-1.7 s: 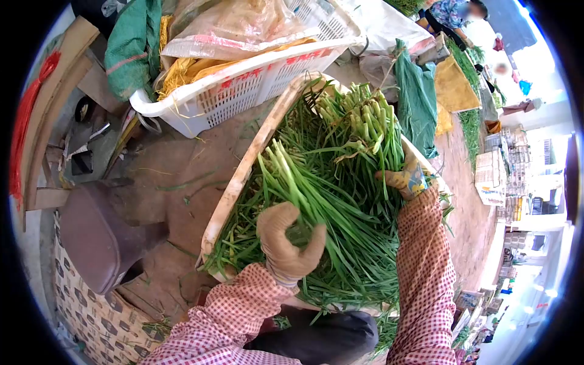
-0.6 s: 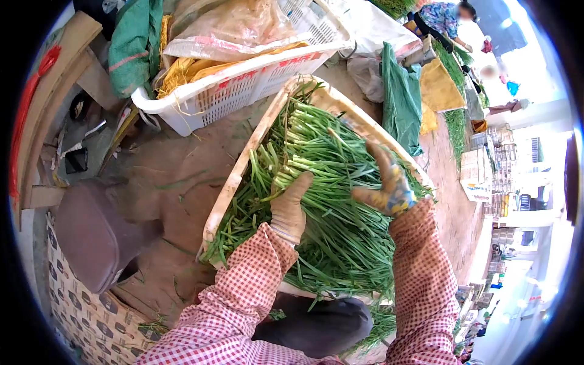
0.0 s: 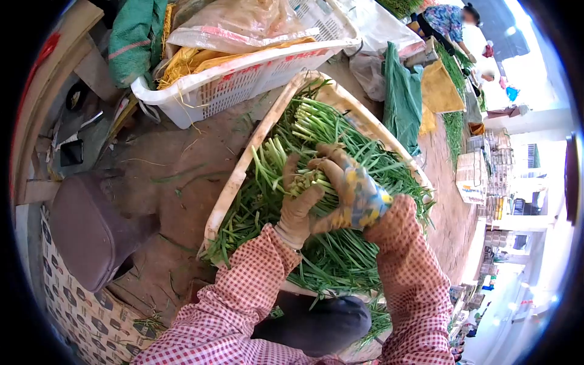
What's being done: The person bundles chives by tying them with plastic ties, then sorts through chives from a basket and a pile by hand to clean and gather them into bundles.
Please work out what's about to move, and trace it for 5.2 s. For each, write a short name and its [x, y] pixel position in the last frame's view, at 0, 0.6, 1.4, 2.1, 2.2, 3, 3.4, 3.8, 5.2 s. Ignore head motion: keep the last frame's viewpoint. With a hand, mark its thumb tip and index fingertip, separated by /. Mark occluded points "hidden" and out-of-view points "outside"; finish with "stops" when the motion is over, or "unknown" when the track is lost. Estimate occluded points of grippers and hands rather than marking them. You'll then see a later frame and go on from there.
bunch of green chives: [324, 192] [377, 225] [413, 248] [450, 312] [441, 330] outside outside [399, 355] [394, 352]
left hand: [317, 186]/[310, 159] [355, 252]/[338, 174] [396, 248]/[415, 223] [345, 152]/[342, 125] [347, 154]/[345, 125] [409, 361]/outside [411, 347]/[409, 358] [414, 345]/[411, 349] outside/[384, 355]
right hand: [317, 226]/[316, 159] [363, 227]/[387, 185] [402, 253]/[418, 231] [488, 345]/[492, 337] [473, 356]/[479, 347] outside outside outside [383, 357]/[384, 345]

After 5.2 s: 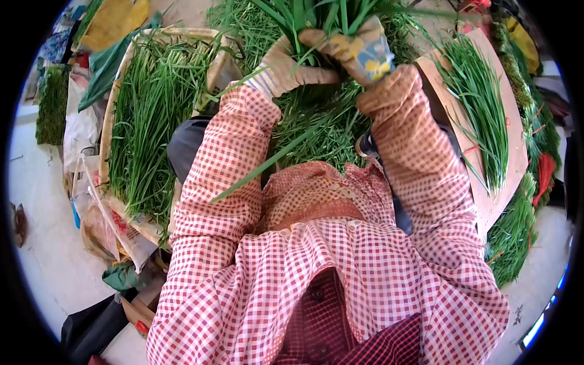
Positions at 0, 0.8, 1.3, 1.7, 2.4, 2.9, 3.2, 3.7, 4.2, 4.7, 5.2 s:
bunch of green chives: [319, 18] [319, 83] [327, 58] [294, 105] [267, 139] [274, 155] [274, 150] [278, 151] [282, 151] [289, 152] [295, 147]
loose chive scraps with dry twig: hidden hidden hidden hidden hidden [353, 50] [386, 70] [383, 80] [336, 147] [332, 76] [314, 84]
left hand: [328, 80]/[321, 41] [314, 123]/[316, 114] [298, 97]/[306, 113] [260, 106]/[291, 101] [259, 206]/[267, 196] [261, 213]/[273, 189] [269, 215]/[278, 183] [281, 216]/[276, 175] [287, 198]/[279, 172] [286, 208]/[271, 168] [295, 203]/[275, 167]
right hand: [332, 39]/[328, 29] [328, 108]/[319, 100] [327, 75]/[312, 67] [268, 164]/[253, 141] [387, 101]/[325, 88] [346, 54]/[338, 58] [391, 58]/[378, 50] [367, 82]/[365, 78] [312, 124]/[307, 119] [338, 62]/[334, 56] [313, 106]/[303, 85]

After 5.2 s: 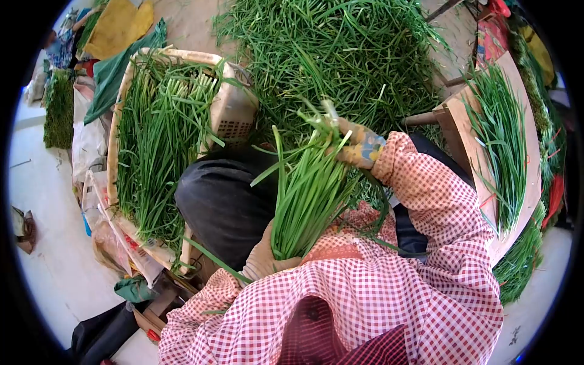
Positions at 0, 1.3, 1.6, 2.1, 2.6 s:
bunch of green chives: [306, 201] [328, 222] [309, 204] [286, 191] [293, 183]
loose chive scraps with dry twig: [328, 128] [301, 148] [324, 140] [350, 130] hidden
left hand: [304, 257]/[285, 214] [295, 277]/[303, 225] [304, 272]/[310, 228] [286, 255]/[291, 229] [285, 234]/[290, 216]
right hand: [327, 157]/[316, 127] [316, 142]/[303, 150] [330, 112]/[310, 130] [335, 122]/[336, 125] [377, 90]/[385, 97]

